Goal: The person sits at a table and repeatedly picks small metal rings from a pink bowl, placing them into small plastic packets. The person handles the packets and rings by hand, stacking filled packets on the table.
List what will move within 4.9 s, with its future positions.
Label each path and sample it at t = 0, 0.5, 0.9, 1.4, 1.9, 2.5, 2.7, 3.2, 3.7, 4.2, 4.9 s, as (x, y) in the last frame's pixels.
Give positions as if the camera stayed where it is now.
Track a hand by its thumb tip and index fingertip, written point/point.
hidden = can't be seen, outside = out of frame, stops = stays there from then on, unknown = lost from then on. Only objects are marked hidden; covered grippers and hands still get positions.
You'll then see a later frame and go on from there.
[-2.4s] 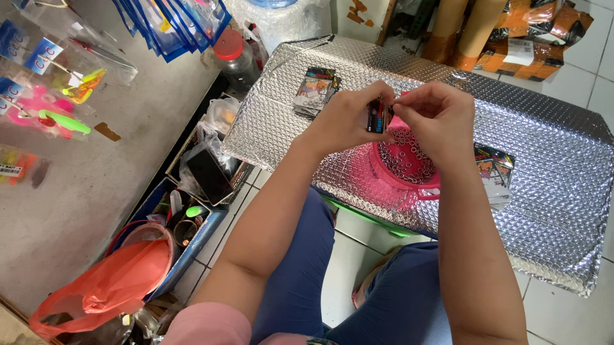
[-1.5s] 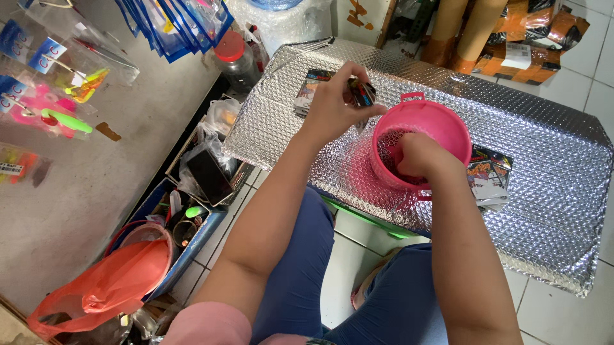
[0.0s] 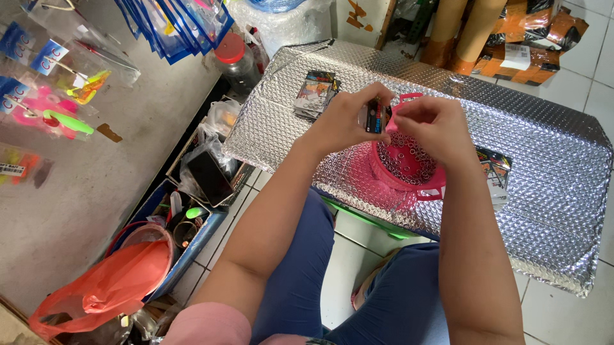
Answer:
small printed plastic packet with black header: (376, 117) (371, 114) (372, 115) (372, 115) (374, 117) (372, 115) (372, 115) (372, 115) (375, 118) (372, 115) (363, 110)
left hand: (392, 144)/(388, 104) (390, 140)/(384, 99) (388, 140)/(383, 101) (388, 141)/(383, 103) (389, 141)/(384, 104) (389, 140)/(384, 101) (388, 141)/(383, 102) (388, 141)/(383, 102) (391, 144)/(386, 107) (391, 142)/(384, 104) (381, 137)/(371, 101)
right hand: (394, 123)/(397, 113) (397, 173)/(391, 169) (401, 171)/(392, 168) (407, 132)/(398, 122) (392, 112)/(393, 105) (394, 177)/(399, 165) (396, 175)/(394, 170) (405, 170)/(397, 162) (388, 115)/(397, 101) (398, 111)/(402, 106) (400, 175)/(396, 167)

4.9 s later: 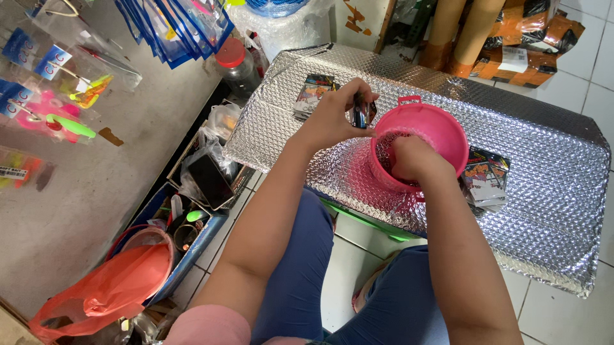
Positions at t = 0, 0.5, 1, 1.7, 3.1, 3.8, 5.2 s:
right hand: (399, 176)/(395, 168) (398, 132)/(391, 124) (377, 112)/(382, 102) (402, 179)/(398, 166) (373, 114)/(377, 109) (394, 179)/(397, 166) (387, 110)/(384, 106)

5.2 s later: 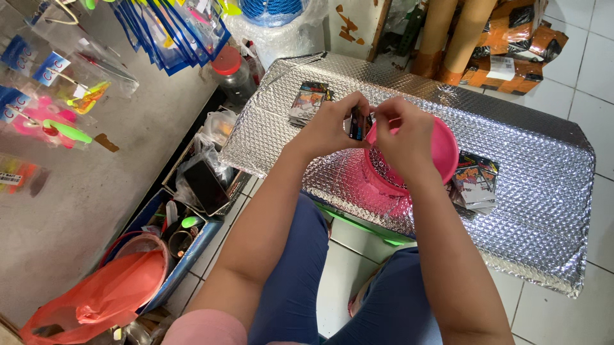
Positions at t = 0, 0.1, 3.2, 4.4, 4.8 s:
small printed plastic packet with black header: (359, 124) (356, 125) (361, 118) (370, 114) (349, 88)
left hand: (371, 150)/(365, 115) (373, 147)/(364, 115) (378, 147)/(376, 92) (365, 123)/(364, 109) (343, 98)/(336, 84)
right hand: (379, 116)/(376, 112) (376, 118)/(371, 116) (412, 108)/(416, 116) (375, 133)/(374, 116) (389, 110)/(392, 110)

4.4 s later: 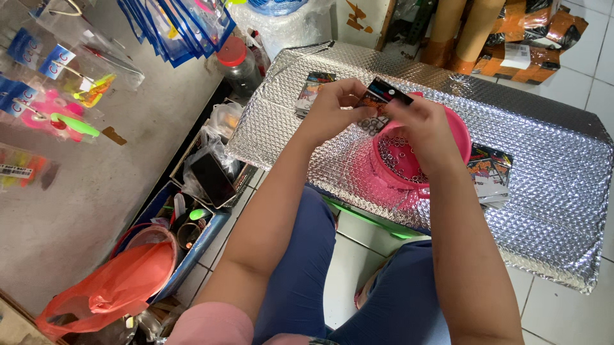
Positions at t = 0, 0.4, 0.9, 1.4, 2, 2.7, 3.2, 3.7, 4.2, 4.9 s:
small printed plastic packet with black header: (379, 103) (359, 77) (335, 93) (353, 87) (351, 90) (353, 108) stops
small printed plastic packet with black header: (490, 174) (490, 174) (490, 174) (490, 174) (490, 174) (491, 180) (524, 114) (411, 134) (415, 153) (412, 118)
left hand: (373, 114)/(373, 99) (351, 88)/(344, 72) (331, 95)/(325, 84) (342, 90)/(333, 79) (344, 94)/(335, 86) (350, 102)/(336, 104) (396, 104)/(388, 100) (406, 132)/(398, 127) (396, 131)/(398, 127) (415, 134)/(418, 82)
right hand: (383, 124)/(383, 106) (399, 99)/(402, 99) (411, 101)/(416, 102) (429, 97)/(435, 100) (430, 97)/(434, 100) (471, 174)/(501, 159) (512, 124)/(512, 113) (428, 134)/(417, 134) (413, 147)/(415, 148) (424, 105)/(430, 104)

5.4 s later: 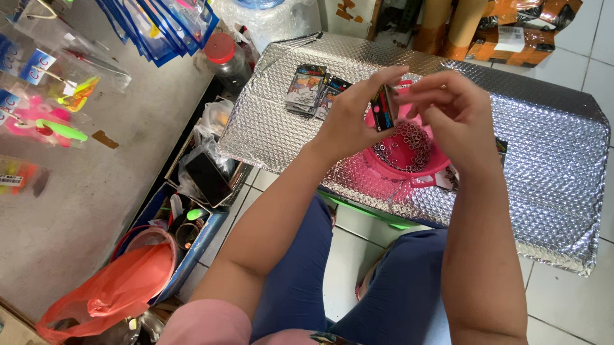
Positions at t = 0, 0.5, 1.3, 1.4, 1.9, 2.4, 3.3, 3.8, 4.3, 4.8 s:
small printed plastic packet with black header: (385, 108) (369, 99) (364, 99) (363, 101) (353, 102) (323, 98) (329, 105) (327, 102) (330, 102) (334, 104)
left hand: (404, 121)/(409, 69) (385, 114)/(374, 85) (381, 114)/(370, 87) (379, 117)/(370, 88) (374, 121)/(367, 89) (346, 119)/(335, 90) (349, 129)/(346, 96) stops
right hand: (425, 115)/(407, 91) (387, 146)/(381, 133) (400, 124)/(391, 120) (402, 99)/(397, 95) (393, 95)/(389, 86) (391, 159)/(389, 160) (362, 101)/(367, 92) (375, 109)/(378, 105) (397, 164)/(390, 164) (402, 143)/(394, 133)

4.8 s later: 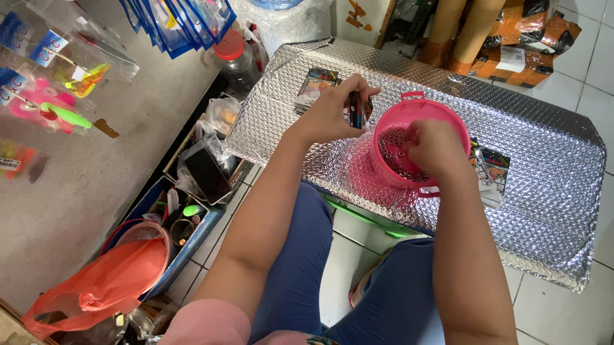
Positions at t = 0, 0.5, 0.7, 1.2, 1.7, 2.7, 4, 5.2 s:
right hand: (411, 152)/(403, 142) (379, 102)/(379, 94) (399, 106)/(397, 101) (399, 172)/(396, 161) (403, 168)/(391, 164) (373, 110)/(374, 102) (402, 168)/(391, 167) (396, 172)/(393, 168)

